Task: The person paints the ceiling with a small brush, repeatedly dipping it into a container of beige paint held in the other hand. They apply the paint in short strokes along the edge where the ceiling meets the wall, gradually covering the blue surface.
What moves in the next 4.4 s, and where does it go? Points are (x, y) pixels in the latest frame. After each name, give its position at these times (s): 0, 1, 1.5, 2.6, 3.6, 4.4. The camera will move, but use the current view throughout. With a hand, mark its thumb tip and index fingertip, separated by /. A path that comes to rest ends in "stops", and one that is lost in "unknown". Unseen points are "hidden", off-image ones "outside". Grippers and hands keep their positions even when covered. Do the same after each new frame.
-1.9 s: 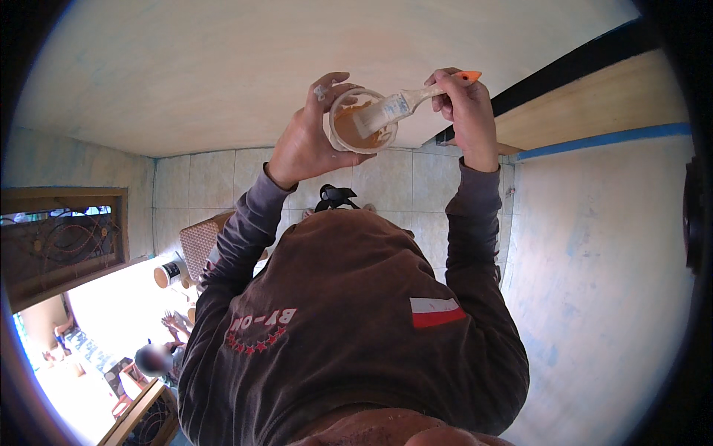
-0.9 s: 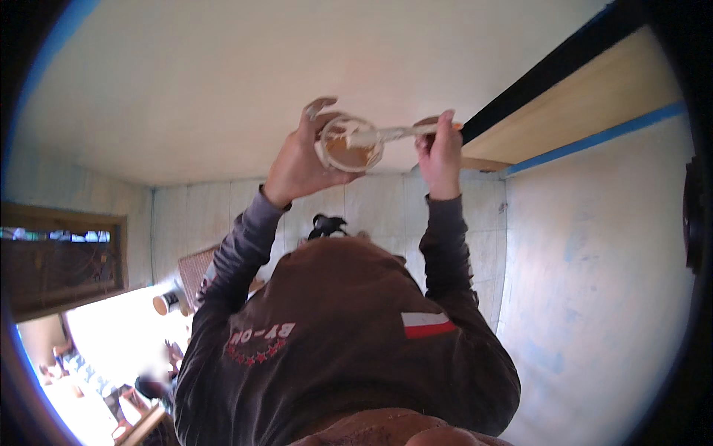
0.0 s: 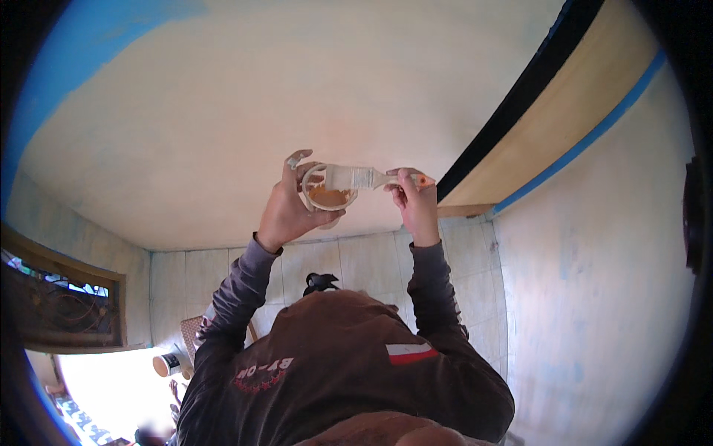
paintbrush with orange-tipped handle: (378, 178) (384, 187) (378, 180) (377, 180) (381, 198) (403, 177)
left hand: (341, 212)/(309, 151) (344, 210)/(312, 151) (343, 205)/(302, 151) (338, 208)/(306, 152) (337, 206)/(327, 145) (337, 197)/(323, 133)
right hand: (399, 169)/(389, 173) (402, 185)/(396, 183) (392, 179)/(388, 178) (384, 177)/(383, 176) (404, 197)/(395, 200) (433, 184)/(421, 186)

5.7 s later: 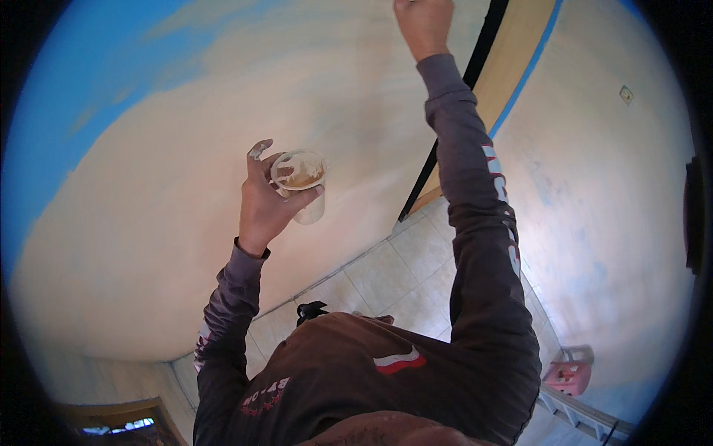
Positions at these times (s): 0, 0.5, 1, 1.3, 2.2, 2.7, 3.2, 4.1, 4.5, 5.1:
paintbrush with orange-tipped handle: hidden (485, 9) (497, 16) (503, 18) (480, 10) (457, 2) (440, 1) (453, 14) (495, 9) hidden
right hand: outside (479, 1)/outside (499, 16)/(495, 13) (505, 21)/(501, 16) (480, 9)/(482, 7) outside outside (441, 1)/outside (490, 2)/(496, 0) outside

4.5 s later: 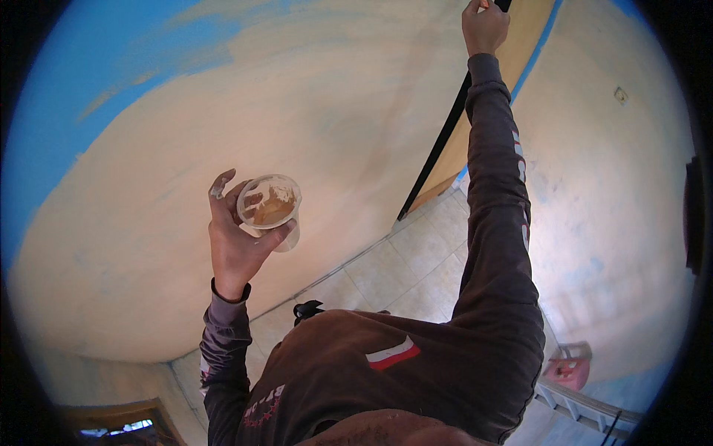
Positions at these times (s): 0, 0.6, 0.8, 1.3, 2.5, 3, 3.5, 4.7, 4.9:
paintbrush with orange-tipped handle: (482, 4) hidden hidden hidden (384, 9) (297, 26) (312, 21) (361, 31) (302, 27)
right hand: outside outside outside outside outside (296, 23)/(308, 1) (283, 11)/(285, 1) (379, 37)/(370, 28) (308, 24)/(303, 22)

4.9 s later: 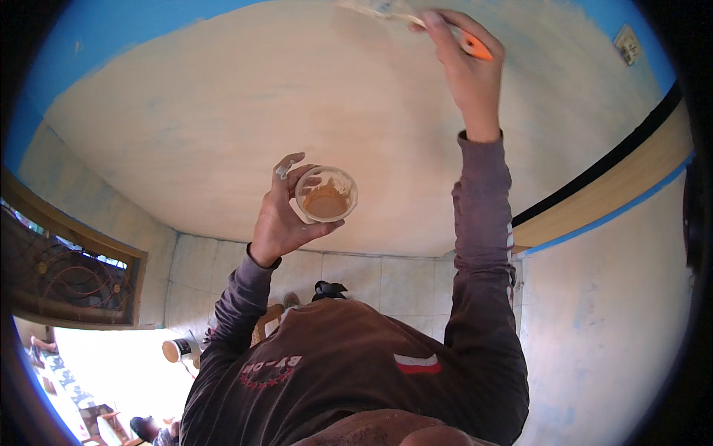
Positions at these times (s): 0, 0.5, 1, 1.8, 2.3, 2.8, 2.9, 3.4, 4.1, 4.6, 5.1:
paintbrush with orange-tipped handle: (414, 20) (459, 14) (547, 53) (530, 35) (569, 66) (428, 7) (402, 0) outside (454, 18) (325, 42) (391, 178)
right hand: (423, 19)/(416, 14) (468, 14)/(464, 9) (556, 58)/(552, 51) (541, 43)/(537, 37) (566, 66)/(571, 60) (416, 10)/(425, 11) (386, 6)/(401, 7) (406, 1)/outside (448, 16)/(461, 2) (321, 57)/(327, 29) (414, 164)/(405, 167)

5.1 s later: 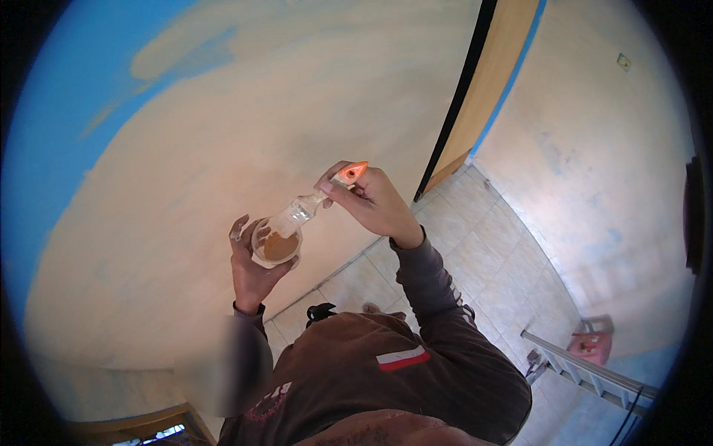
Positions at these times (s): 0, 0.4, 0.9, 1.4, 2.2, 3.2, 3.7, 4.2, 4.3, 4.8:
paintbrush with orange-tipped handle: (314, 202) (336, 197) (309, 230) (312, 238) (313, 228) (283, 231) (299, 221) (319, 215) (320, 217) (304, 215)
left hand: (293, 258)/(247, 216) (294, 265)/(251, 214) (294, 271)/(262, 218) (293, 267)/(265, 218) (292, 268)/(259, 208) (294, 271)/(260, 209) (295, 266)/(257, 206) (294, 262)/(262, 206) (294, 261)/(261, 205) (285, 253)/(247, 206)
right hand: (325, 184)/(321, 188) (360, 181)/(349, 189) (326, 217)/(322, 219) (329, 223)/(325, 224) (327, 215)/(325, 214) (275, 229)/(287, 224) (301, 201)/(306, 201) (336, 196)/(330, 202) (336, 195)/(329, 201) (317, 195)/(313, 203)

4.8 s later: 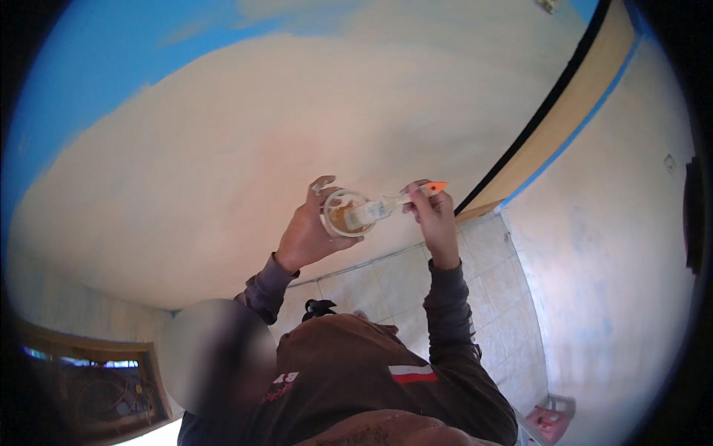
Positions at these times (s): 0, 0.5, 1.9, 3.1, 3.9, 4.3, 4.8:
paintbrush with orange-tipped handle: (391, 204) (395, 202) (423, 197) (601, 52) (607, 55) (611, 57) (574, 40)
left hand: (359, 239)/(330, 178) (357, 235)/(331, 173) (373, 231)/(343, 163) (366, 229)/(336, 165) (365, 230)/(331, 166) stops
right hand: (412, 187)/(404, 194) (416, 189)/(408, 195) (455, 186)/(440, 190) (599, 44)/(587, 43) (582, 7)/(575, 7) (614, 39)/(606, 47) (572, 26)/(573, 22)

